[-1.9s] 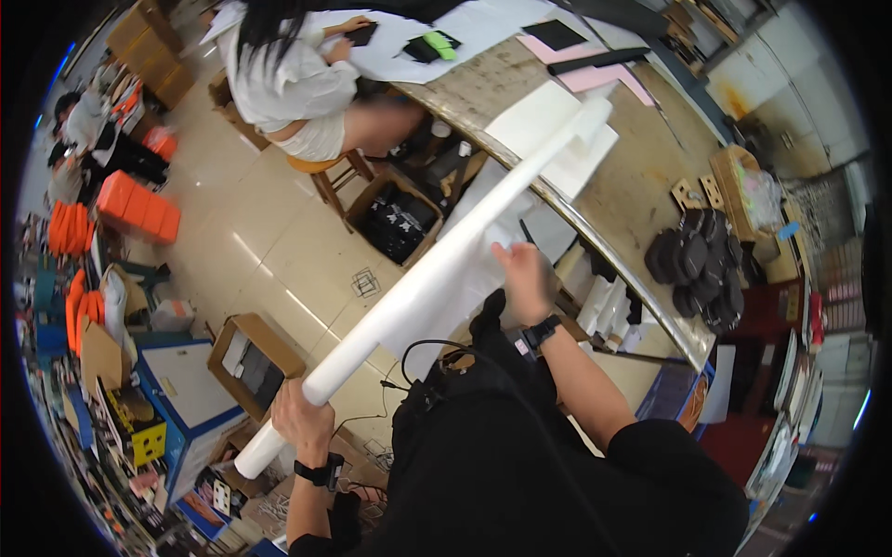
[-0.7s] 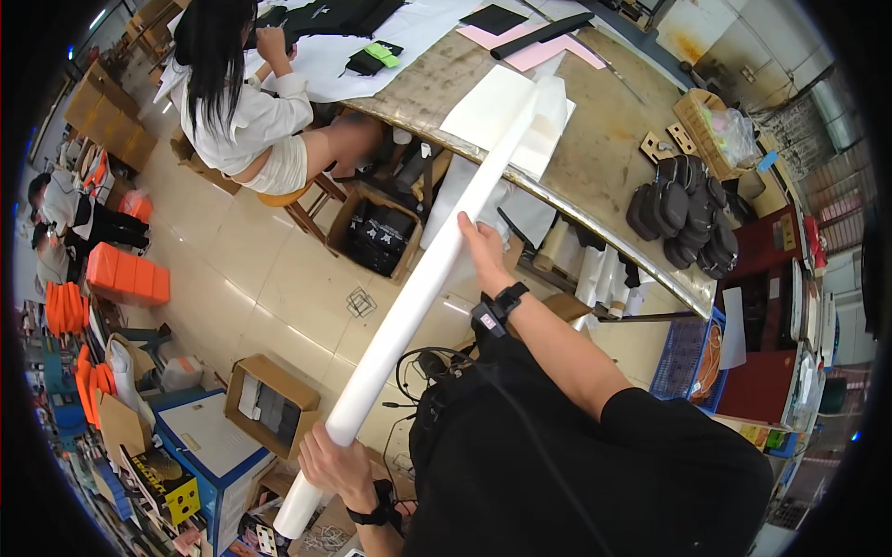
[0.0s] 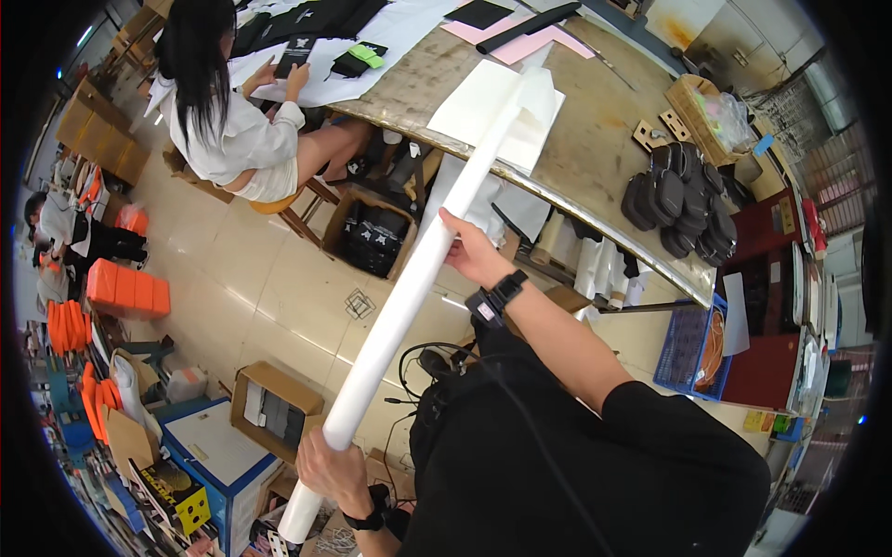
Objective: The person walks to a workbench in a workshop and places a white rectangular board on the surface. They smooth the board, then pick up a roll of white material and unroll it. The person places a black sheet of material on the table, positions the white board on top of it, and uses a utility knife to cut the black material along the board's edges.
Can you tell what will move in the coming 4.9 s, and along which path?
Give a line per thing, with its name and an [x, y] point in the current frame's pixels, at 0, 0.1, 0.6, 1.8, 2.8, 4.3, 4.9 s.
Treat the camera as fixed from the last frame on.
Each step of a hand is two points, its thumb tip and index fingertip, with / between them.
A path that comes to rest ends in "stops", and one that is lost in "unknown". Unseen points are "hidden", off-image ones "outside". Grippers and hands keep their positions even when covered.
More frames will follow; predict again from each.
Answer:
long white material roll: [415, 283] [421, 282] [416, 248] [424, 369] [433, 406] [446, 359] [480, 180]
left hand: [336, 442]/[329, 439] [350, 445]/[341, 443] [354, 374]/[323, 348] [333, 450]/[325, 436] [352, 490]/[349, 479] [331, 490]/[342, 497] [381, 379]/[369, 384]
right hand: [446, 215]/[438, 231] [439, 203]/[429, 212] [404, 231]/[405, 243] [492, 251]/[509, 251] [515, 275]/[501, 268] [437, 351]/[422, 348] [511, 278]/[487, 258]

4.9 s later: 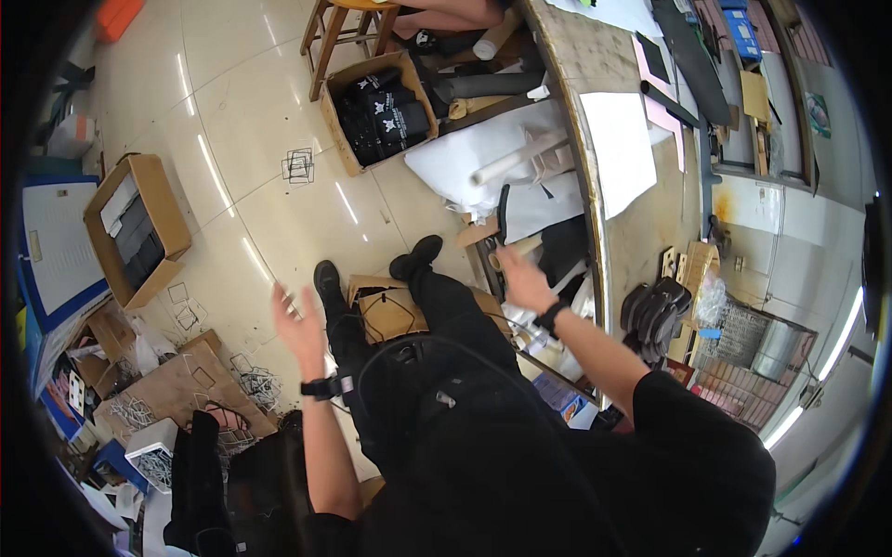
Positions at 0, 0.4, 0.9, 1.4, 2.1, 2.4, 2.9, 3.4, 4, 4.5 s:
rolled black material sheet: [669, 104] [669, 104] [669, 104] [669, 104] [669, 104] [669, 104] [675, 112] [690, 124] [638, 140] [621, 132]
left hand: [305, 294]/[281, 288] [265, 406]/[261, 405] [272, 352]/[271, 351] [278, 301]/[274, 297] [554, 168]/[547, 152] [661, 117]/[654, 99] [639, 102]/[638, 85] [662, 109]/[651, 106] [603, 130]/[604, 105] [606, 129]/[604, 116]
right hand: [511, 283]/[506, 246] [501, 325]/[507, 307] [491, 358]/[494, 354] [488, 383]/[484, 383] [610, 206]/[596, 216] [612, 237]/[606, 244] [603, 247]/[609, 251] [604, 244]/[604, 251] [613, 199]/[607, 213] [612, 191]/[611, 202]

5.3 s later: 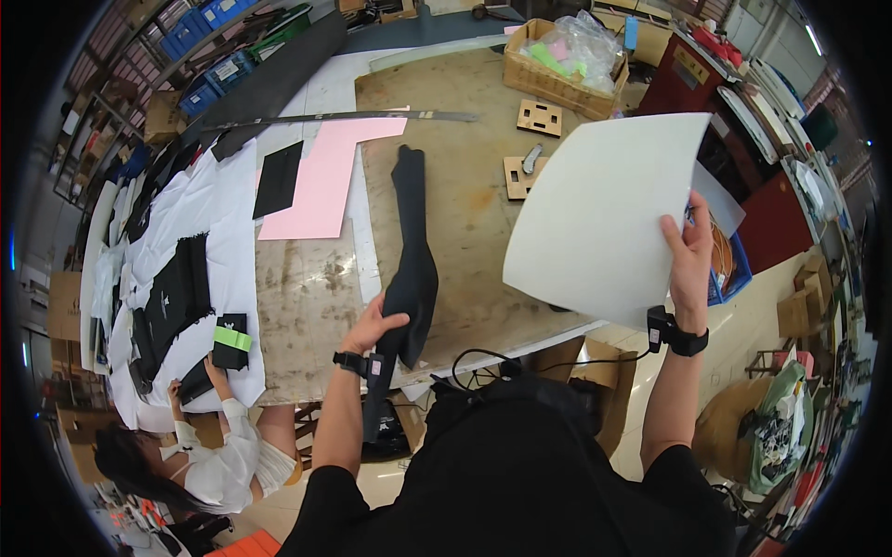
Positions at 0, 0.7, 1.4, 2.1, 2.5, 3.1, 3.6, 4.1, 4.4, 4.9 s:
white rectangular board: [606, 216] [535, 255] [600, 205] [453, 211] [392, 248] [389, 257] [426, 247] [412, 256] [413, 258] [436, 254]
rolled black material sheet: [410, 276] [402, 245] [417, 239] [416, 289] [410, 248] [410, 227] [410, 241] [395, 248] [389, 258] [411, 261]
left hand: [409, 317]/[406, 287] [401, 309]/[377, 287] [395, 239]/[391, 218] [354, 333]/[337, 330] [373, 336]/[352, 315] [374, 358]/[349, 341] [360, 355]/[336, 348] [320, 348]/[308, 351] [325, 338]/[308, 340] [347, 368]/[344, 372]
right hand: [665, 217]/[675, 191] [584, 218]/[585, 197] [675, 209]/[680, 188] [533, 159]/[533, 151] [443, 250]/[445, 244] [436, 258]/[446, 258] [478, 241]/[482, 241] [455, 257]/[462, 258] [456, 258]/[464, 259] [480, 246]/[493, 242]

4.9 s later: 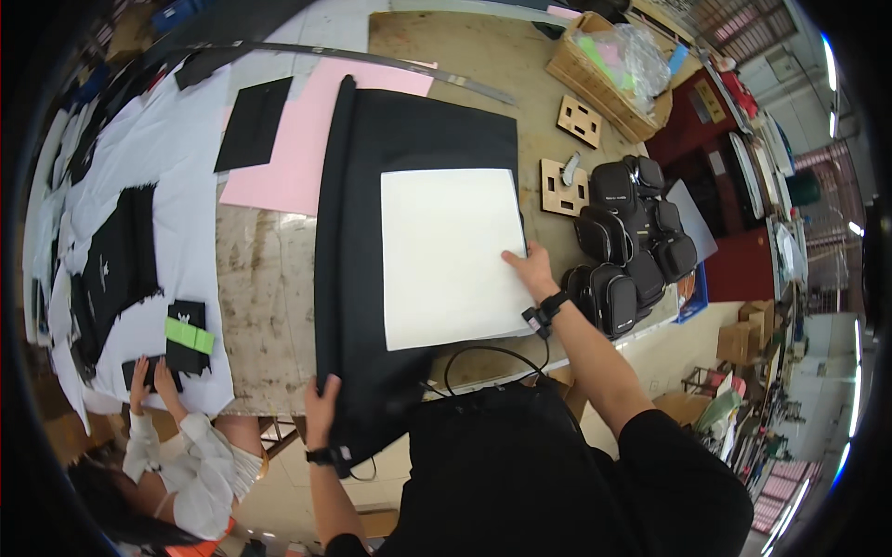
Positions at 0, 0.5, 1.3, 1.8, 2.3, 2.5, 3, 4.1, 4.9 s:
white rectangular board: [453, 256] [472, 253] [457, 253] [463, 248] [461, 245] [461, 244] [461, 245] [407, 317] [427, 387]
rolled black material sheet: [411, 251] [426, 257] [426, 272] [433, 254] stops
utility knife: [570, 170] [570, 170] [570, 170] [570, 170] [570, 170] [570, 170] [570, 170] hidden [522, 157]
left hand: [337, 378]/[328, 377] [381, 396]/[374, 393] [454, 372]/[425, 369] [435, 328]/[402, 313] [418, 329]/[409, 309] [413, 330]/[401, 308] [415, 328]/[397, 310] [407, 401]/[388, 394] [420, 458]/[393, 455]
right hand: [501, 253]/[512, 248] [519, 244]/[532, 240] [515, 297]/[523, 284] [519, 291]/[529, 258] [543, 283]/[519, 270] [539, 286]/[516, 271] [527, 296]/[516, 276] [525, 166]/[536, 157] [521, 148]/[517, 146]

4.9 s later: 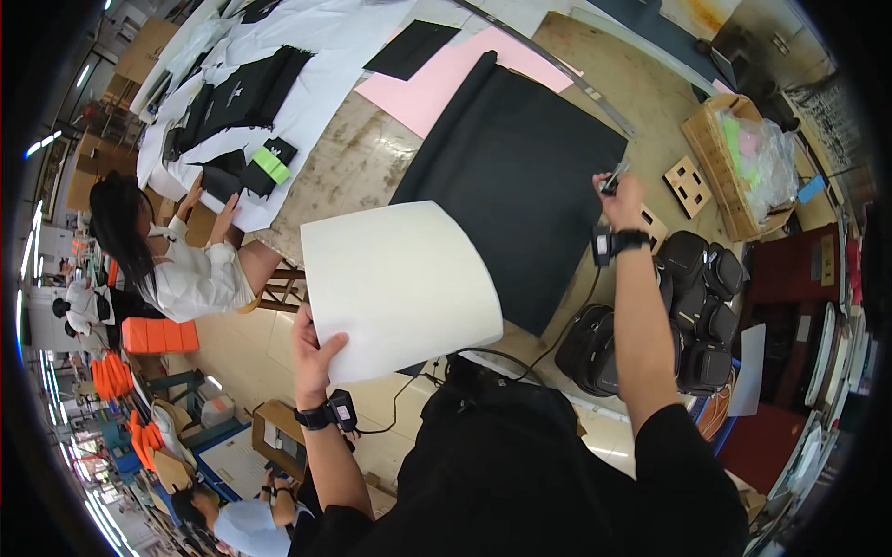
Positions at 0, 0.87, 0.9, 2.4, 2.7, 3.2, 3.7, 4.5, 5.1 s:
white rectangular board: [399, 288] [517, 185] [520, 186] [541, 177] [541, 177] [541, 177] [541, 177] [551, 196] [551, 192]
utility knife: [613, 180] [594, 292] [598, 289] [576, 298] [583, 295] [577, 322] [579, 330] [592, 270] [633, 212]
wooden die block with holes: [645, 230] [645, 230] [645, 230] [692, 172] stops
black zippered pouch: [649, 290] [649, 290] [649, 290] [649, 290] [649, 290] [628, 254] [709, 310] stops
left hand: [345, 333]/[329, 313] [534, 238]/[520, 218] [541, 236]/[529, 218] [668, 188]/[698, 161] [619, 223]/[615, 206] [619, 239]/[616, 231] [718, 298]/[706, 285] [572, 235]/[597, 193] [574, 246]/[605, 198]
right hand: [616, 173]/[614, 169] [571, 292]/[580, 289] [571, 290]/[580, 287] [549, 309]/[555, 312] [551, 304]/[558, 306] [543, 336]/[546, 321] [534, 344]/[542, 330] [576, 275]/[572, 275] [624, 219]/[628, 226]

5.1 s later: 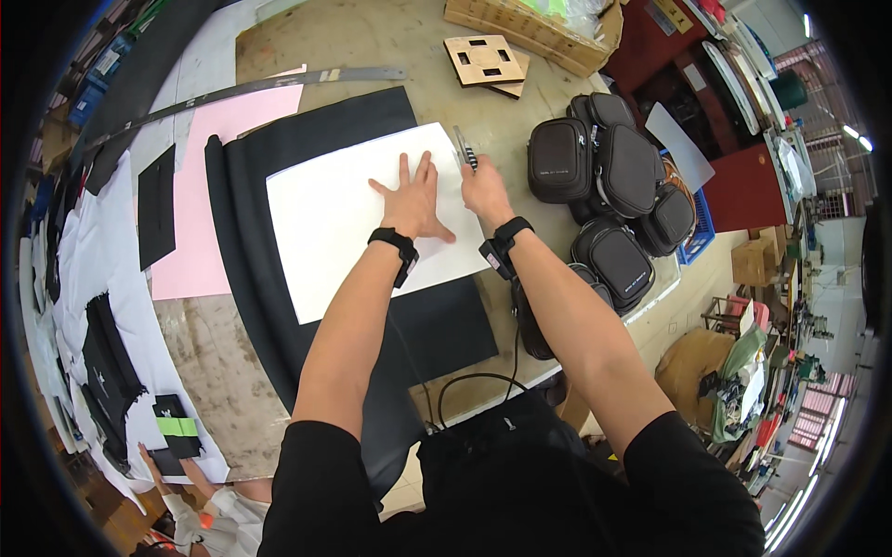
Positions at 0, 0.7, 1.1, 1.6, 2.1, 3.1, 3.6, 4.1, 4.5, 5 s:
utility knife: [467, 153] [452, 145] [451, 145] [452, 145] [450, 143] [464, 182] [474, 218] [484, 250] [494, 287] [489, 317]
left hand: [443, 243]/[427, 166] [441, 233]/[436, 150] [438, 222]/[434, 141] [440, 221]/[435, 141] [439, 221]/[437, 139] [443, 221]/[434, 138] [440, 216]/[432, 136] [438, 214]/[433, 135] [437, 212]/[434, 134] [450, 240]/[482, 220]
right hand: [464, 167]/[473, 166] [449, 159]/[460, 154] [450, 161]/[459, 157] [450, 162]/[459, 157] [448, 161]/[458, 155] [465, 202]/[475, 198] [477, 240]/[487, 234] [484, 276]/[496, 270] [493, 315]/[502, 305] [490, 342]/[501, 335]

